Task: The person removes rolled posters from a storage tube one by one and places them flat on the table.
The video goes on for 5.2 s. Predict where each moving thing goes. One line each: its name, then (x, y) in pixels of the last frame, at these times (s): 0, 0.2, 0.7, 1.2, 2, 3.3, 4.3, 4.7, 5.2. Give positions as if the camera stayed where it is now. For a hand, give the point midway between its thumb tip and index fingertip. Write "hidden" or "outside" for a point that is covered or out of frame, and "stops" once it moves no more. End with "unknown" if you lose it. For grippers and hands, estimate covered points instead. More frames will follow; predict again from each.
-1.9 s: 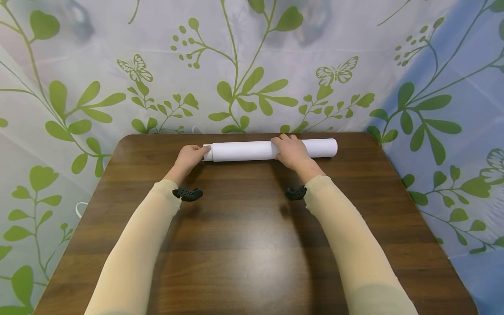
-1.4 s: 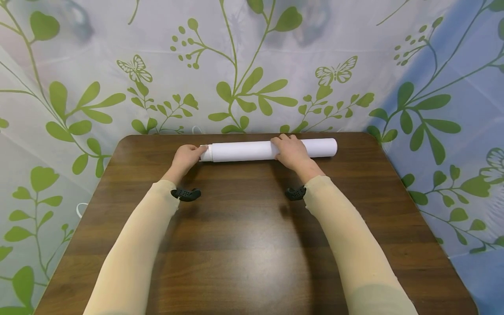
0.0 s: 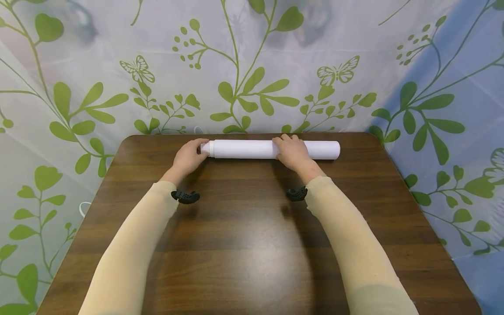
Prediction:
white-backed printed poster: (206, 149) (206, 149) (204, 151) (204, 152) (200, 152) (195, 153) stops
left hand: (210, 147) (211, 147) (210, 149) (208, 150) (202, 150) (189, 151) (180, 151) (176, 153) (177, 157)

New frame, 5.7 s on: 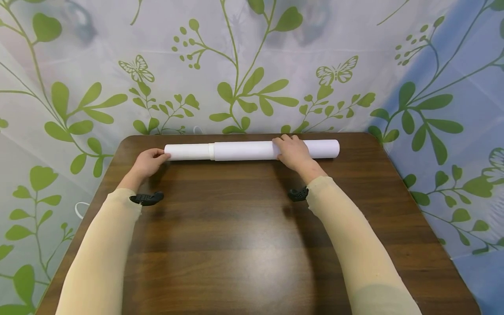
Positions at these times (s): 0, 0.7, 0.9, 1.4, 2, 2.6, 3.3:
white-backed printed poster: (187, 152) (184, 152) (183, 152) (181, 152) (179, 153) (177, 154) (174, 154)
left hand: (171, 155) (163, 154) (161, 154) (158, 154) (151, 154) (144, 156) (137, 156)

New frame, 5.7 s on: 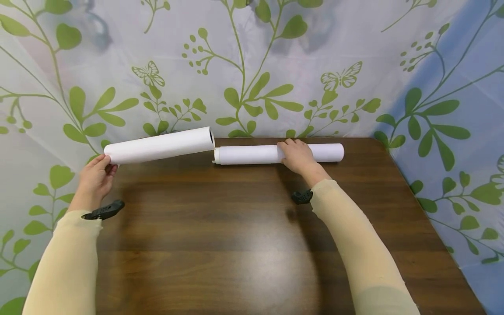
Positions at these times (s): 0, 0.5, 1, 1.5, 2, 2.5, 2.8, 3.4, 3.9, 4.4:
white-backed printed poster: (160, 146) (175, 139) (182, 138) (183, 138) (188, 138) (213, 143) (223, 149) (233, 159) (238, 166) (240, 170)
left hand: (113, 153) (126, 142) (132, 139) (132, 139) (137, 136) (156, 135) (165, 142) (169, 152) (188, 164) (191, 171)
right hand: (283, 153) (284, 151) (283, 152) (280, 152) (282, 139) (280, 147) (288, 151) (294, 155) (295, 160) (293, 166)

